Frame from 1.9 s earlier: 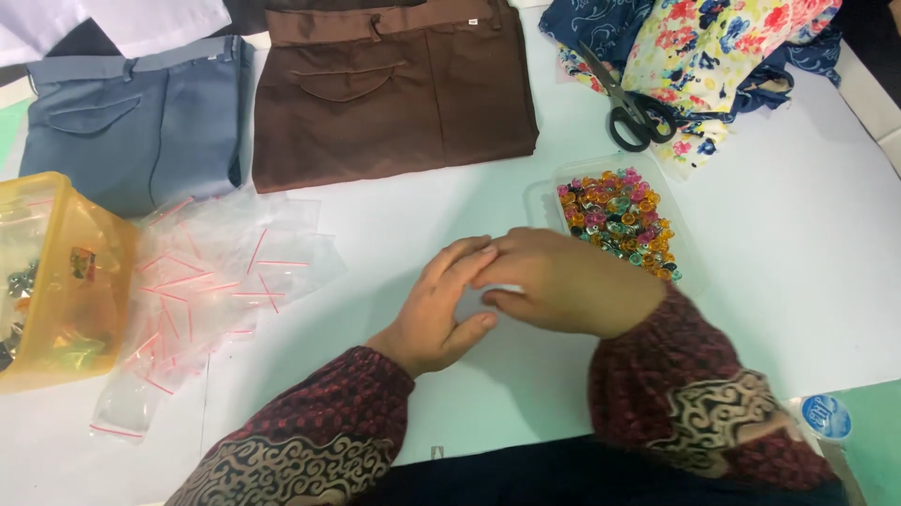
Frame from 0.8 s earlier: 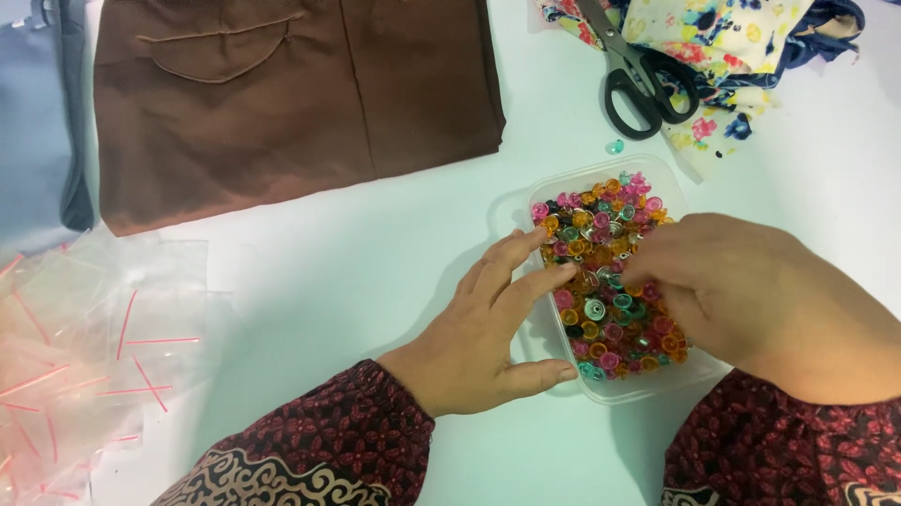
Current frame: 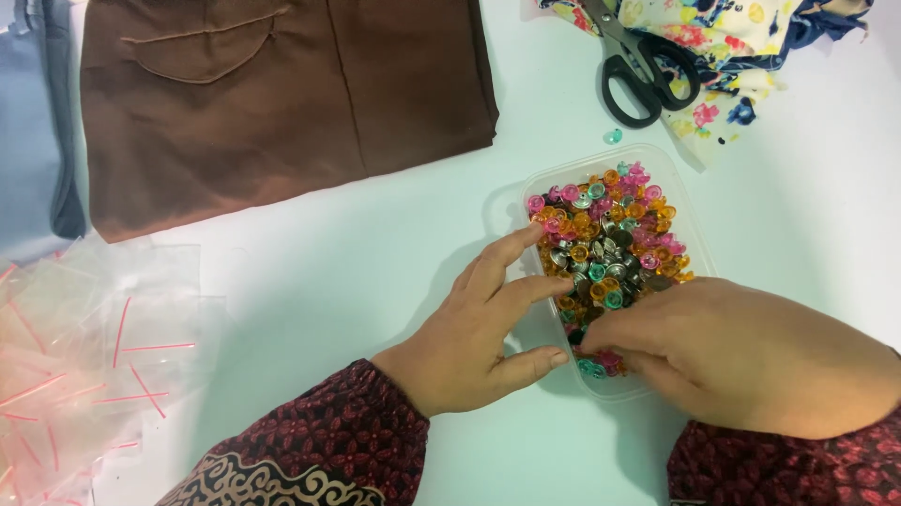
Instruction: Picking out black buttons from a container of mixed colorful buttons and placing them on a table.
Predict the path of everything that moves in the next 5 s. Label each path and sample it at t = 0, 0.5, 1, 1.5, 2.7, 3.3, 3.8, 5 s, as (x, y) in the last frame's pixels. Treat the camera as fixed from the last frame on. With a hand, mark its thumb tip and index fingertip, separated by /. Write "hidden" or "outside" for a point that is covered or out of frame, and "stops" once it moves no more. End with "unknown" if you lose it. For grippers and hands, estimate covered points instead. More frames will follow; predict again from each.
left hand: (560, 356)/(568, 283) (554, 355)/(563, 287) (553, 354)/(564, 294) (555, 355)/(567, 295) (554, 357)/(563, 299) (551, 357)/(565, 302) (549, 354)/(559, 307) (549, 353)/(561, 309)
right hand: (628, 349)/(588, 359) (670, 264)/(600, 241) (661, 284)/(601, 266) (608, 341)/(575, 288) (662, 261)/(629, 243) (648, 265)/(607, 248) (664, 231)/(622, 221) (617, 243)/(605, 240)

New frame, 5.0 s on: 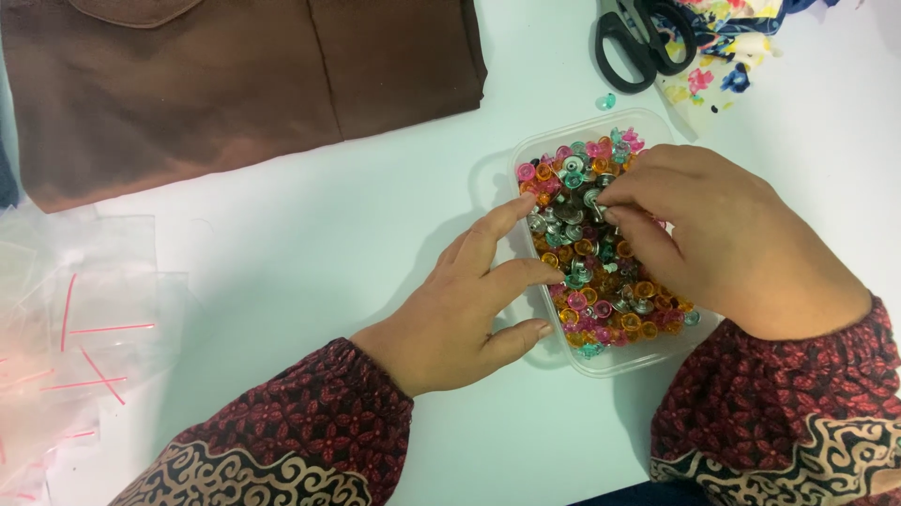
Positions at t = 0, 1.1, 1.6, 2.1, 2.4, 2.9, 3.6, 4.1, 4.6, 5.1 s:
dark metal shank button: hidden hidden hidden hidden hidden (546, 253) (331, 355) (349, 374) stops
left hand: (544, 329)/(557, 283) (541, 328)/(556, 278) (541, 329)/(557, 276) (538, 324)/(552, 276) (535, 303)/(543, 265) (532, 293)/(526, 257) (328, 355)/(327, 351) (370, 369)/(363, 357) (600, 234)/(584, 233) (579, 230)/(563, 204)
right hand: (617, 213)/(604, 210) (600, 215)/(575, 195) (612, 234)/(586, 215) (575, 262)/(575, 263) (577, 252)/(578, 259) (582, 263)/(570, 251) (352, 404)/(356, 411) (488, 332)/(470, 336) (643, 203)/(643, 209) (611, 216)/(599, 202)

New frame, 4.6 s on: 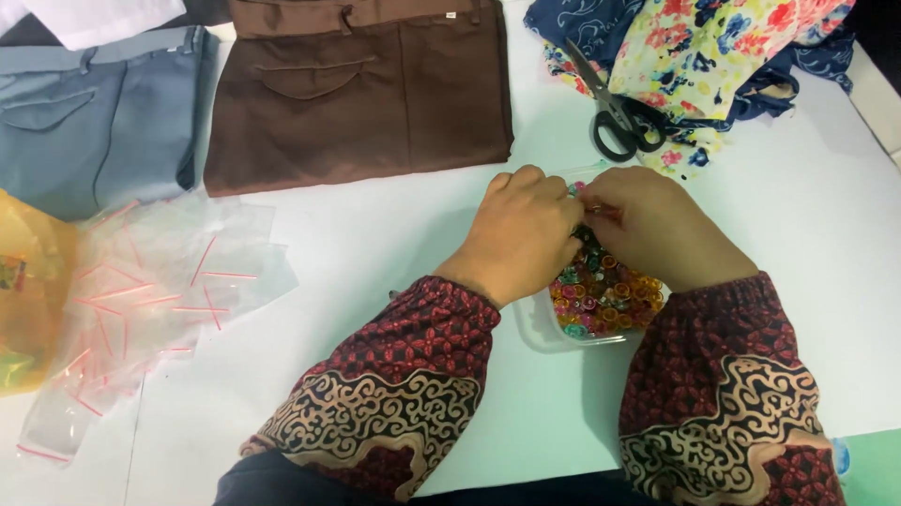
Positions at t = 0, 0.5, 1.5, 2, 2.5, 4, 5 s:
dark metal shank button: hidden hidden (543, 223) (382, 277) (398, 290) (405, 299) (405, 299)
left hand: (566, 238)/(557, 239) (557, 243)/(547, 226) (506, 247)/(514, 238) (352, 288)/(355, 279) (375, 305)/(378, 284) (543, 227)/(540, 235) (364, 340)/(358, 341)
right hand: (595, 219)/(595, 223) (579, 234)/(572, 226) (542, 235)/(536, 227) (370, 287)/(362, 285) (384, 294)/(376, 293) (574, 242)/(567, 237) (391, 338)/(382, 348)

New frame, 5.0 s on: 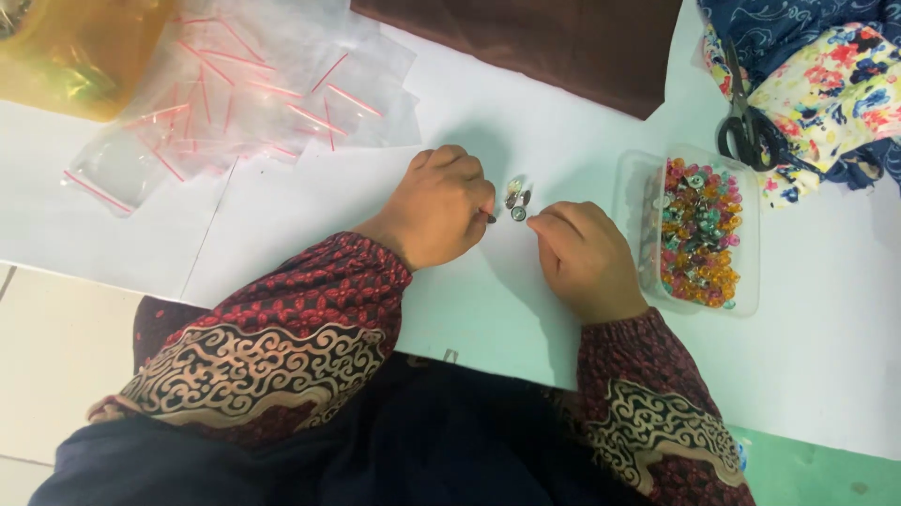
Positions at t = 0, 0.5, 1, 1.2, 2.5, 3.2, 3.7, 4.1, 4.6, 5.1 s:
dark metal shank button: (532, 219) (536, 224) (502, 221) stops
dark metal shank button: hidden hidden hidden hidden hidden (708, 230) (566, 152) (540, 174) (530, 180) (534, 179)
left hand: (482, 214)/(480, 211) (491, 225)/(494, 215) (654, 263)/(654, 262) (678, 263)/(658, 260) (705, 219)/(708, 222) (674, 222)/(695, 227) (515, 167)/(521, 160) (488, 177)/(490, 182) (503, 182)/(506, 175) (524, 185)/(518, 164)
right hand: (548, 216)/(533, 222) (541, 241)/(540, 239) (729, 250)/(713, 232) (715, 248)/(708, 236) (735, 251)/(732, 244) (723, 241)/(721, 235) (578, 153)/(569, 158) (546, 165)/(539, 174) (535, 167)/(528, 177) (540, 169)/(537, 172)

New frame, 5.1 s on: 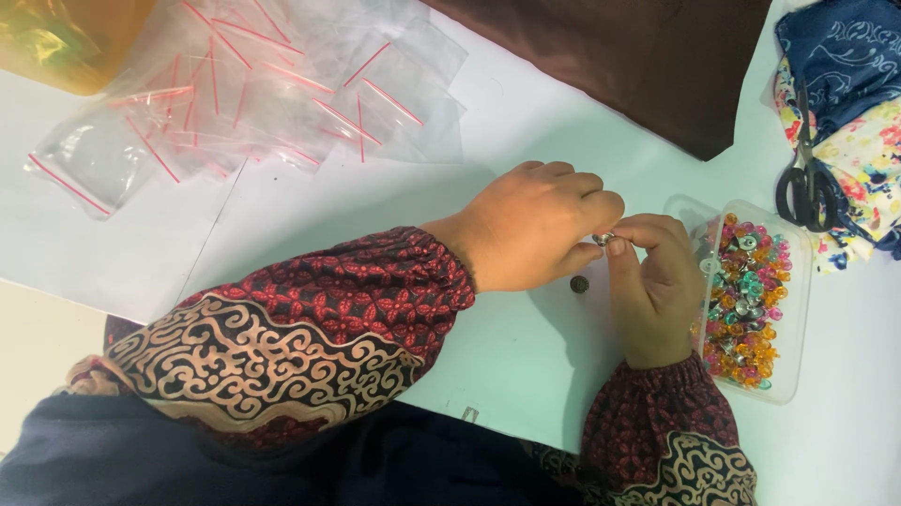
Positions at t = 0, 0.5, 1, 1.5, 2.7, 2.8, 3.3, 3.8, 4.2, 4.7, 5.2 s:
dark metal shank button: (602, 239) (631, 256) (636, 270) (623, 239) (589, 246) (589, 246) (589, 246) hidden hidden hidden hidden
left hand: (594, 248)/(593, 226) (624, 250)/(627, 248) (632, 260)/(643, 262) (608, 219)/(608, 227) (548, 217)/(557, 217) (547, 218)/(556, 217) (577, 235)/(587, 225) (672, 303)/(687, 296) (776, 325)/(768, 316) (751, 311)/(748, 312) (698, 312)/(710, 319)
right hand: (617, 235)/(612, 236) (615, 264)/(646, 244) (612, 278)/(652, 262) (629, 240)/(637, 234) (563, 277)/(586, 230) (555, 276)/(586, 223) (571, 269)/(597, 236) (797, 327)/(795, 306) (765, 334)/(770, 314) (770, 332)/(769, 325) (826, 336)/(827, 331)

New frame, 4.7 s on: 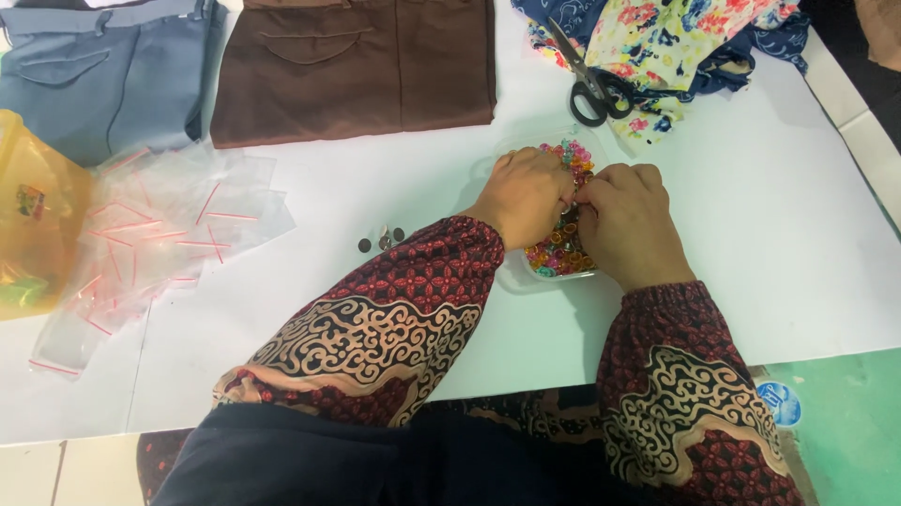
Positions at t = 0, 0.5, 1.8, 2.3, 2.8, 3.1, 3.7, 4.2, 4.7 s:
small clear zip bag with red seal: (239, 187) (239, 187) (239, 187) (241, 187) (243, 185) (257, 173) (337, 202) (359, 221) (338, 235)
dark metal shank button: hidden (438, 230) (342, 238) (342, 238) (342, 238) (342, 238) (342, 238) (342, 238) hidden
left hand: (561, 202)/(561, 204) (430, 226)/(430, 226) (217, 218)/(237, 202) (210, 225)/(234, 215) (219, 211)/(230, 212) (244, 201)/(244, 197) (313, 228)/(316, 226) (295, 232)/(294, 197) (339, 266)/(309, 181)
right hand: (587, 209)/(583, 204) (565, 189)/(560, 185) (395, 216)/(393, 213) (392, 224)/(392, 215) (392, 224)/(390, 216) (375, 221)/(374, 198) (348, 247)/(337, 187) (337, 245)/(332, 179) (316, 267)/(305, 191)

